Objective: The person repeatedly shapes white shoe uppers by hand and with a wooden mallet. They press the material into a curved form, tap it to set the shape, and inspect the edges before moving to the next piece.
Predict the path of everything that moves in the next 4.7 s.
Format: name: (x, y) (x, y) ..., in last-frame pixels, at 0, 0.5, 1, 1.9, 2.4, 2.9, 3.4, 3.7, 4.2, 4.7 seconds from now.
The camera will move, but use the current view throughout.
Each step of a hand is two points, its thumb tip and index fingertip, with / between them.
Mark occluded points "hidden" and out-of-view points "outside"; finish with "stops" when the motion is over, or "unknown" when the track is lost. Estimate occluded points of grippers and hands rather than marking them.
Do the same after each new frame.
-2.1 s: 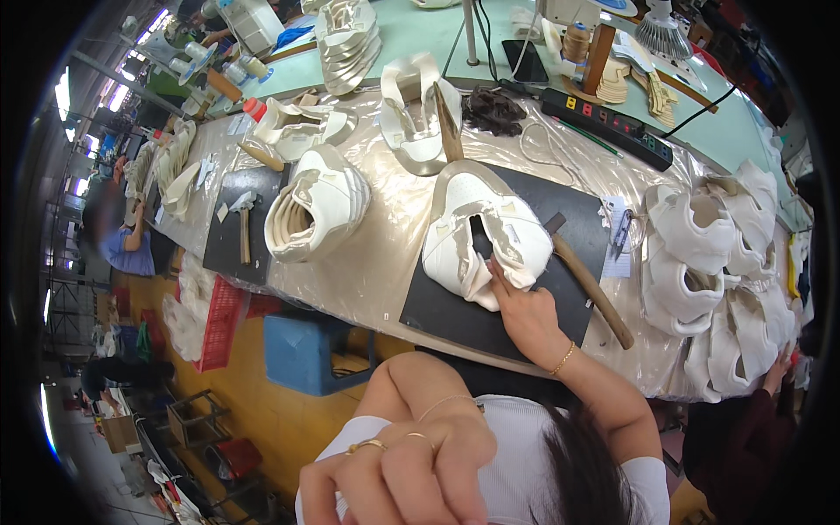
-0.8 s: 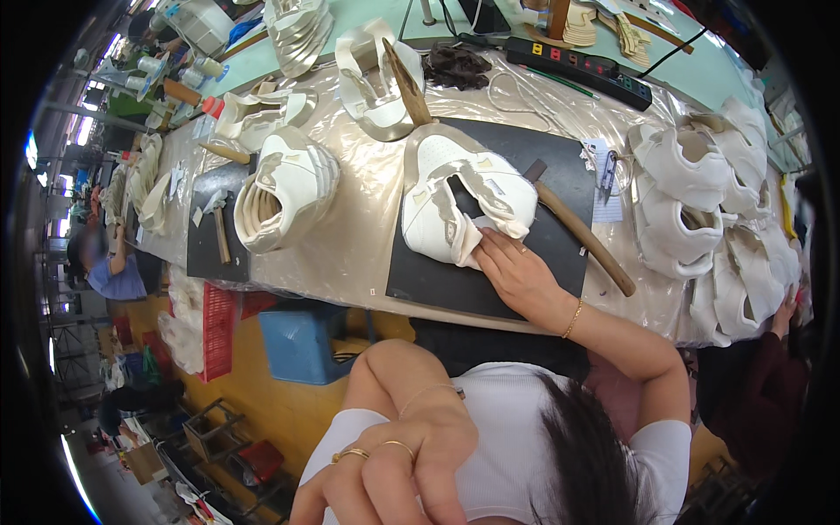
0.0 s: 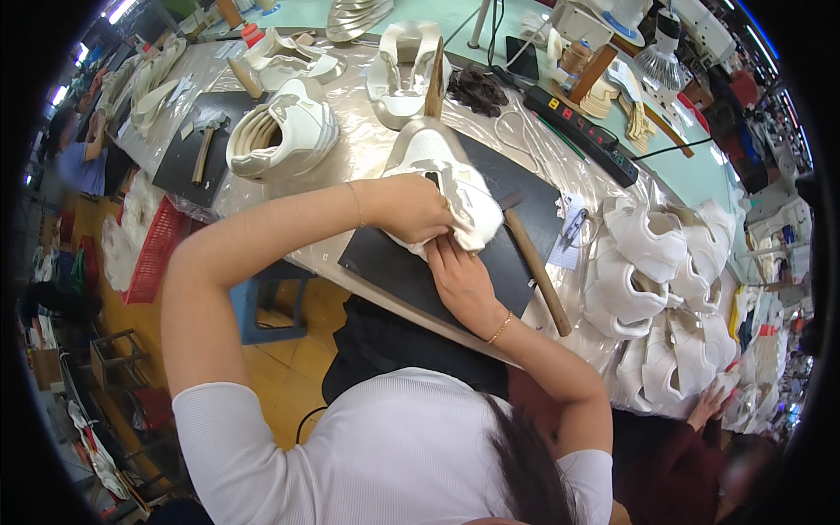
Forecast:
white shoe upper: (444, 186) (420, 160) (443, 139) (472, 162) (471, 159) (439, 176) (431, 169) (412, 155) (400, 159) (384, 154)
left hand: (440, 230)/(428, 220) (412, 195)/(411, 188) (434, 181)/(432, 175) (437, 158)/(433, 157) (433, 158)/(429, 158) (417, 164)/(426, 152) (418, 167)/(428, 154) (412, 169)/(413, 162) (405, 176)/(406, 167) (393, 172)/(394, 163)
right hand: (439, 263)/(437, 236) (445, 219)/(446, 210) (461, 198)/(457, 187) (459, 206)/(459, 196) (453, 199)/(445, 178) (441, 201)/(444, 172) (434, 219)/(434, 208) (424, 195)/(421, 176) (427, 206)/(429, 194) (414, 201)/(418, 178)

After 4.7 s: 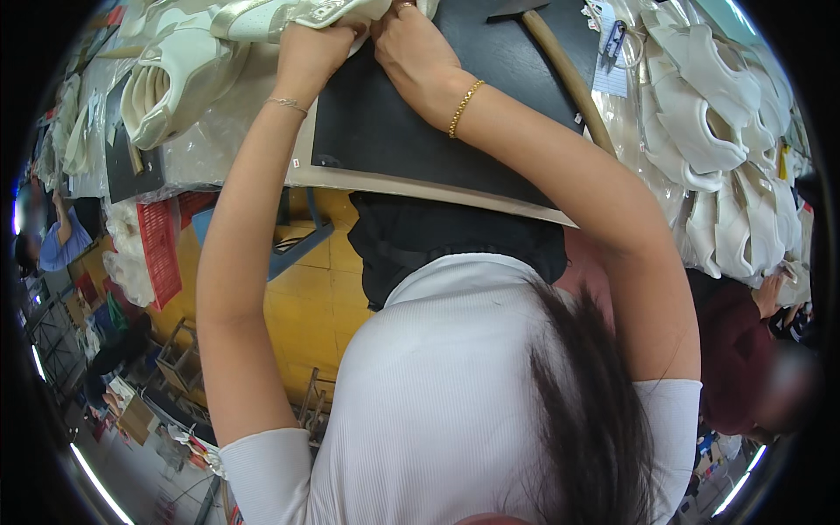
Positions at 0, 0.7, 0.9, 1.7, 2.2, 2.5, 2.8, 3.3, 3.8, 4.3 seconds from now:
white shoe upper: (322, 13) (342, 9) outside (332, 21) (336, 15) (342, 25) (343, 33) (337, 14) (421, 15) (419, 44)
left hand: (344, 28)/(342, 18) (351, 28)/(355, 13) (352, 32)/(361, 9) (335, 66)/(332, 45) (336, 57)/(341, 38) (338, 69)/(339, 46) (340, 77)/(339, 54) (341, 55)/(341, 32) (420, 42)/(417, 2) (436, 57)/(428, 26)
right hand: (385, 49)/(380, 22) (386, 46)/(382, 36) (382, 44)/(377, 32) (384, 68)/(378, 57) (385, 70)/(370, 49) (387, 82)/(368, 60) (390, 83)/(376, 67) (360, 68)/(356, 48) (453, 64)/(471, 53) (457, 70)/(481, 63)

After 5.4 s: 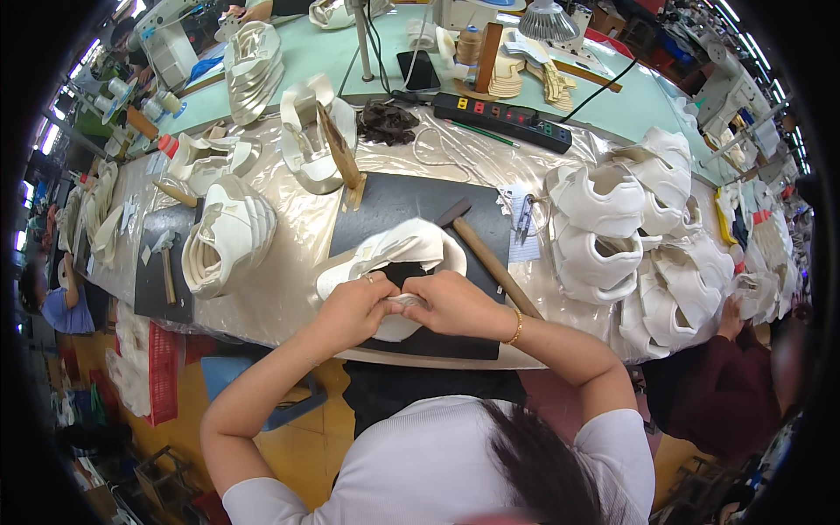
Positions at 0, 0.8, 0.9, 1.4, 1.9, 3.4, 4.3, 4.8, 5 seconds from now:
white shoe upper: (394, 273) (393, 233) (395, 232) (375, 193) (395, 229) (434, 271) (421, 240) (410, 249) (380, 258)
left hand: (398, 308)/(394, 299) (366, 309)/(376, 287) (376, 310)/(385, 291) (379, 286)/(382, 277) (394, 292)/(393, 284) (427, 322)/(411, 283) (426, 290)/(419, 265) (423, 292)/(410, 275) (404, 298)/(388, 284)
right hand: (403, 310)/(412, 301) (377, 274)/(388, 266) (381, 270)/(399, 261) (418, 253)/(421, 236) (409, 262)/(407, 249) (412, 263)/(418, 254) (426, 261)/(415, 238) (408, 264)/(401, 245) (388, 272)/(378, 254)

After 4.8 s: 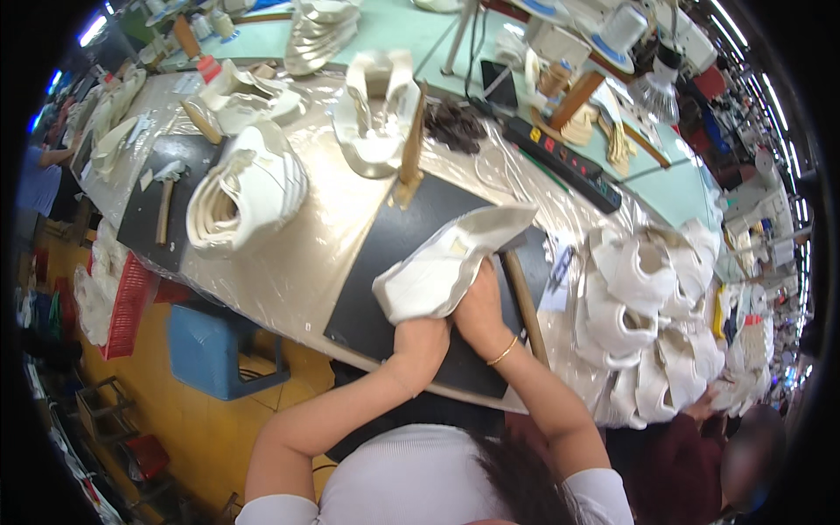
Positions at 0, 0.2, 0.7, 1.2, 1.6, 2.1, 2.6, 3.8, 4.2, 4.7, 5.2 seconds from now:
white shoe upper: (444, 265) (409, 264) (418, 266) (418, 270) (412, 268) (412, 272) (431, 267) (445, 260) stops
left hand: (441, 311)/(433, 290) (420, 312)/(407, 293) (433, 318)/(413, 283) (423, 315)/(408, 288) (422, 312)/(406, 281) (416, 316)/(405, 281) (433, 318)/(427, 307) (443, 307)/(438, 284) (439, 303)/(433, 280) (436, 298)/(433, 265) (449, 312)/(439, 297)
right hand: (440, 281)/(439, 259) (417, 283)/(412, 261) (422, 284)/(417, 262) (413, 285)/(414, 264) (416, 282)/(417, 271) (421, 283)/(421, 273) (432, 269)/(434, 256) (449, 276)/(452, 264) (443, 275)/(444, 262) (450, 274)/(449, 256) (438, 263)/(442, 248)

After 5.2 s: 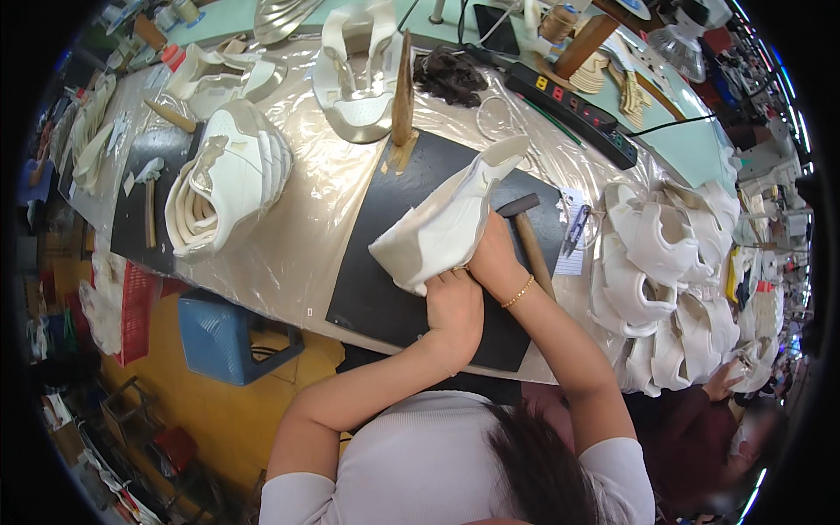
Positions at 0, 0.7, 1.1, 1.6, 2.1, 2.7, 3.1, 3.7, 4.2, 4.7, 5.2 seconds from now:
white shoe upper: (444, 226) (416, 227) (409, 258) (419, 257) (419, 257) (421, 255) (417, 256) (428, 257) (428, 262) stops
left hand: (458, 281)/(446, 265) (407, 262)/(391, 263) (407, 290)/(390, 285) (417, 297)/(417, 282) (418, 289)/(422, 291) (418, 287)/(416, 291) (422, 282)/(423, 287) (435, 295)/(422, 283) (429, 317)/(420, 284) (430, 309)/(415, 269) (416, 316)/(413, 289)
right hand: (443, 229)/(446, 213) (426, 249)/(422, 208) (418, 286)/(422, 256) (428, 302)/(434, 279) (433, 306)/(439, 278) (438, 307)/(452, 292) (438, 309)/(441, 287) (442, 306)/(447, 291) (439, 316)/(442, 299) (429, 314)/(434, 299) (437, 310)/(442, 293)

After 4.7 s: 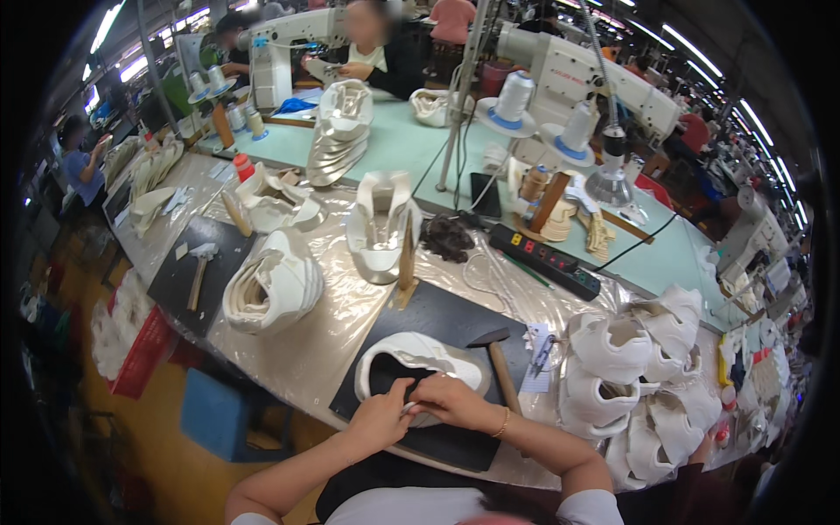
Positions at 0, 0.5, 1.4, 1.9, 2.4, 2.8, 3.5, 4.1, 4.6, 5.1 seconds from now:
white shoe upper: (417, 374) (418, 378) (426, 342) (457, 314) (467, 305) (465, 305) (421, 335) (401, 353) (376, 392) (360, 412)
hammer with wooden handle: (504, 378) (504, 378) (510, 369) (514, 364) (495, 361) (501, 351) (472, 378) (468, 392) (457, 406) (436, 413)
left hand: (415, 413)/(406, 382) (403, 418)/(403, 396) (409, 362)/(403, 318) (456, 307)/(452, 284) (483, 291)/(474, 275) (470, 297)/(466, 275) (409, 366)/(401, 317) (401, 406)/(378, 344) (389, 437)/(367, 399) (383, 460)/(354, 416)
right hand: (412, 413)/(418, 403) (419, 413)/(425, 400) (455, 334)/(458, 314) (507, 368)/(514, 346) (473, 353)/(469, 324) (472, 343)/(471, 316) (445, 363)/(440, 334) (432, 382)/(423, 353) (421, 400)/(408, 372) (412, 417)/(390, 382)

